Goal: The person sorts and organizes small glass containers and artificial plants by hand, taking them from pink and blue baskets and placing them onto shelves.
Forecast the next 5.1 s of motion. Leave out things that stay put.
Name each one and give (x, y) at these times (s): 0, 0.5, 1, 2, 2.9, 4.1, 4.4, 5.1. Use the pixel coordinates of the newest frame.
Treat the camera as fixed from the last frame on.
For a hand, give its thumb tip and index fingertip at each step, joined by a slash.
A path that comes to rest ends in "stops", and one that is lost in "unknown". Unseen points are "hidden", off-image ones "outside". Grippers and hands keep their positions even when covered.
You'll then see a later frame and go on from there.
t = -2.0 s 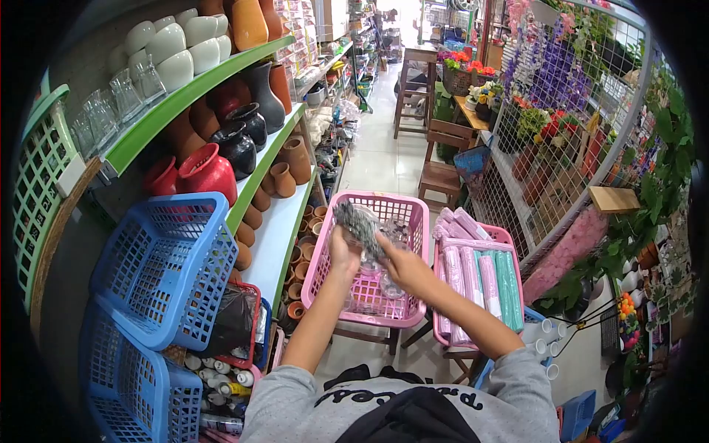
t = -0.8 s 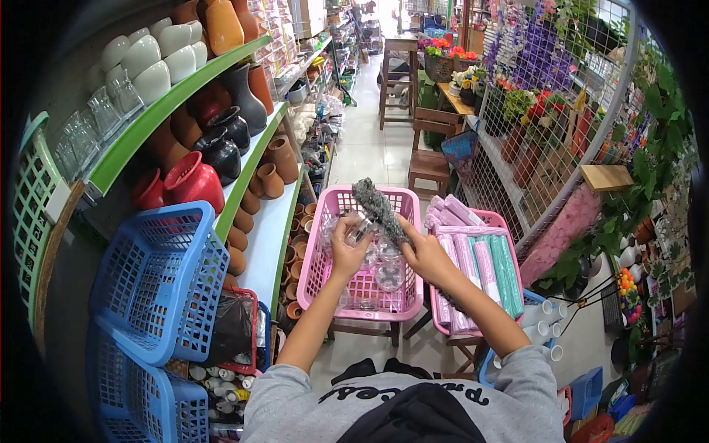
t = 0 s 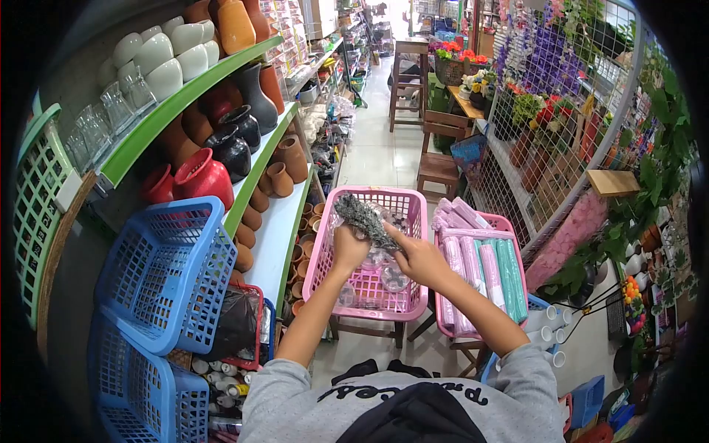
grey fluffy duster: (393, 245) (414, 239) (411, 238) (406, 238) (412, 256) (419, 262) (475, 250) (512, 289)
round clear container with black cross insert: (356, 229) (366, 228) (361, 225) (369, 222) (355, 220) (376, 224) (395, 223) (486, 270)
left hand: (372, 232)/(369, 222) (379, 232)/(367, 217) (377, 232)/(364, 208) (362, 216)/(378, 210) (337, 211)/(366, 205) (353, 214)/(381, 209) (377, 212)/(399, 211) (485, 286)/(487, 252)
right hand: (398, 253)/(386, 223) (410, 242)/(409, 217) (407, 245)/(405, 215) (404, 241)/(401, 208) (412, 259)/(396, 233) (424, 271)/(411, 244) (475, 257)/(476, 229) (509, 286)/(520, 268)

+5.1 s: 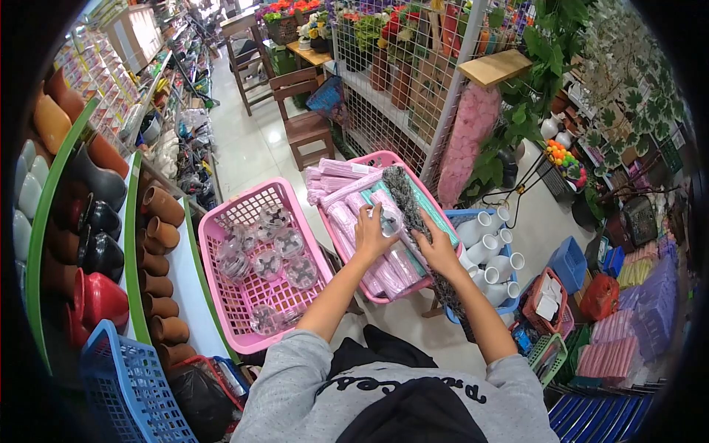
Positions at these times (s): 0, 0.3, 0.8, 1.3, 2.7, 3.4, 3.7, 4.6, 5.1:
grey fluffy duster: (422, 235) (408, 235) (310, 248) (297, 244) (293, 235) (302, 242) (302, 262) (303, 267) (293, 262)
round clear container with black cross insert: (301, 272) (301, 272) (301, 272) (303, 269) (227, 262) (246, 264) (230, 265) (222, 258) (219, 256)
left hand: (395, 237)/(378, 203) (393, 240)/(373, 204) (302, 265)/(294, 251) (316, 290)/(288, 262) (248, 273)/(207, 247) (256, 277)/(235, 243) (212, 260)/(220, 240) (214, 259)/(213, 231) (207, 258)/(210, 229)
right hand: (417, 234)/(421, 208) (403, 237)/(406, 213) (313, 255)/(292, 232) (297, 250)/(278, 228) (280, 239)/(271, 215) (290, 247)/(280, 223) (291, 274)/(275, 254) (300, 271)/(273, 259) (294, 266)/(267, 250)

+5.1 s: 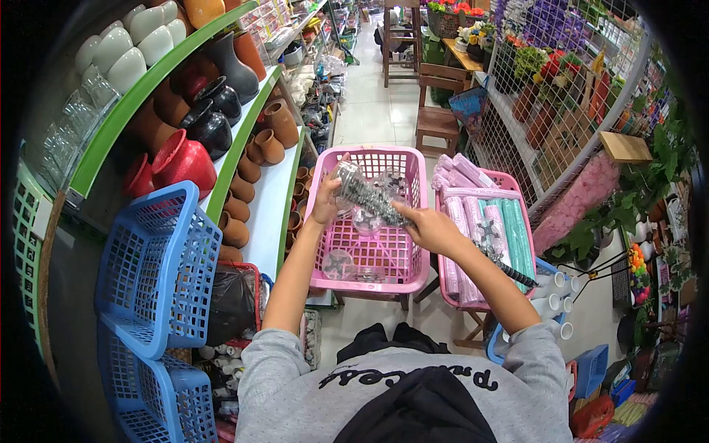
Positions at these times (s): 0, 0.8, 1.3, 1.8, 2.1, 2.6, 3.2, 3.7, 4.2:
grey fluffy duster: (412, 224) (460, 223) (405, 227) (409, 221) (435, 204) (393, 208) (411, 187) (410, 198) (415, 206)
round clear container with black cross insert: (347, 185) (328, 180) (341, 182) (336, 188) (339, 193) (370, 203) (371, 199) (372, 199) (359, 198)
left hand: (337, 179)/(348, 158) (309, 176)/(326, 155) (319, 173)/(344, 156) (312, 180)/(340, 164) (314, 183)/(339, 170) (348, 182)/(363, 177) (383, 212)/(357, 178) (388, 222)/(361, 174) (374, 214)/(345, 180)
right hand: (412, 227)/(395, 202) (435, 220)/(419, 199) (404, 232)/(383, 205) (410, 228)/(392, 199) (429, 202)/(429, 176) (374, 221)/(382, 174) (384, 182)/(387, 173) (381, 186)/(386, 182) (408, 206)/(402, 179)

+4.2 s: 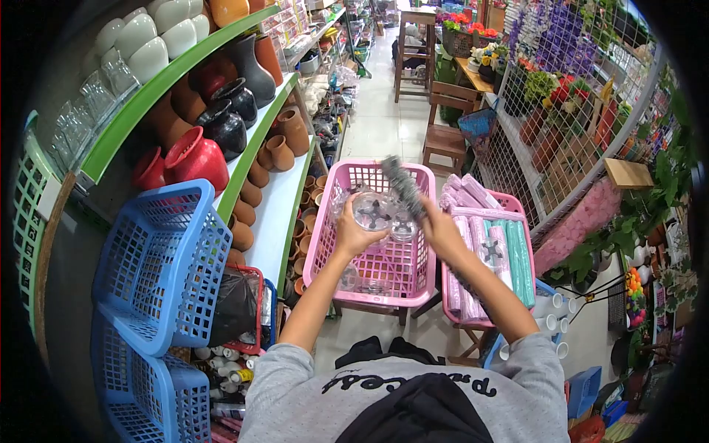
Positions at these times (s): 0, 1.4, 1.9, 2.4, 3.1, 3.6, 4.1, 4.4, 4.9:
grey fluffy duster: (425, 223) (418, 229) (417, 229) (423, 232) (420, 225) (412, 240) (422, 235) (421, 246) (436, 247)
round clear container with black cross insert: (372, 212) (374, 213) (370, 216) (364, 209) (355, 199) (363, 202) (369, 199) (362, 204) (361, 208)
left hand: (385, 228)/(360, 193) (374, 217)/(380, 203) (373, 212)/(380, 196) (371, 212)/(368, 195) (361, 200)/(356, 189) (347, 196)/(367, 190) (346, 193)/(369, 182) (344, 189)/(364, 180) (344, 195)/(358, 186)
right hand: (419, 222)/(415, 195) (412, 226)/(407, 195) (415, 231)/(401, 200) (417, 234)/(409, 205) (416, 225)/(411, 198) (412, 244)/(404, 213) (417, 236)/(412, 208) (416, 248)/(402, 222) (425, 254)/(409, 230)

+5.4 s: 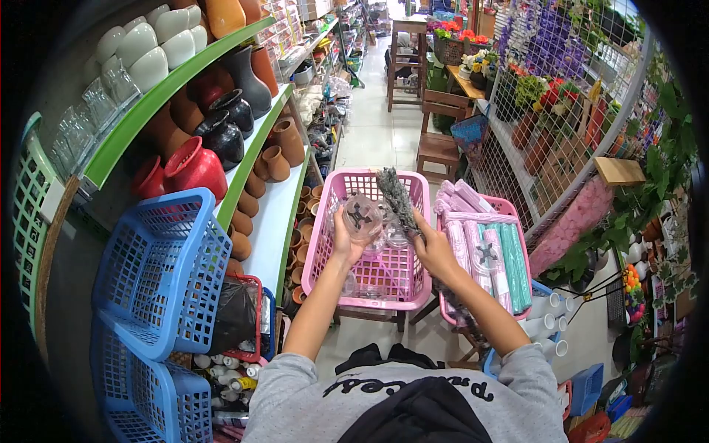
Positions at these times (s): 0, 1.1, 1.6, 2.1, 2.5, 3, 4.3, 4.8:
grey fluffy duster: (422, 244) (502, 257) (512, 259) (513, 263) (513, 263) (513, 263) (513, 263) hidden
round clear container with black cross insert: (485, 255) (485, 255) (485, 255) (486, 255) (495, 250) (469, 263) outside hidden
round clear container with black cross insert: (361, 218) (428, 226) (469, 236) (467, 241) (463, 237) (423, 268) outside hidden
left hand: (339, 205)/(368, 201) (415, 206)/(432, 211) (480, 252)/(463, 224) (471, 261)/(462, 222) (468, 260)/(453, 210) (434, 294)/(403, 230) outside unknown
right hand: (414, 238)/(412, 206) (502, 241)/(515, 226) (501, 247)/(510, 232) (475, 271)/(496, 241) (486, 266)/(511, 232) (463, 290)/(482, 225) outside unknown

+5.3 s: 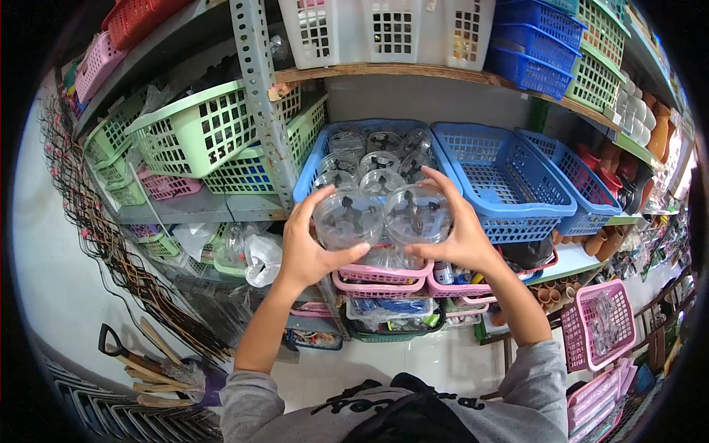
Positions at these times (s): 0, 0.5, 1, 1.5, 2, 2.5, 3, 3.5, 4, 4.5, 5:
round clear container with black cross insert: (418, 216) (390, 145) (382, 137) (380, 137) (377, 137) (374, 134) (374, 128) (374, 128) hidden hidden hidden
round clear container with black cross insert: (348, 219) (337, 154) (344, 141) (351, 149) (348, 147) (347, 149) (346, 146) (346, 146) hidden hidden hidden
left hand: (360, 247)/(330, 190) (348, 167)/(316, 131) (356, 136)/(329, 118) (357, 128)/(338, 111) (347, 130)/(340, 122) (358, 136)/(348, 121) (386, 298)/(384, 285) (354, 374)/(359, 381) (363, 376)/(358, 375) (432, 377)/(429, 372) (539, 352)/(540, 352)
right hand: (409, 250)/(428, 168) (382, 163)/(401, 119) (368, 138)/(396, 103) (358, 125)/(386, 102) (373, 135)/(379, 114) (372, 143)/(378, 125) (415, 305)/(415, 290) (434, 413)/(436, 413) (436, 419)/(437, 420) outside (538, 406)/(538, 405)

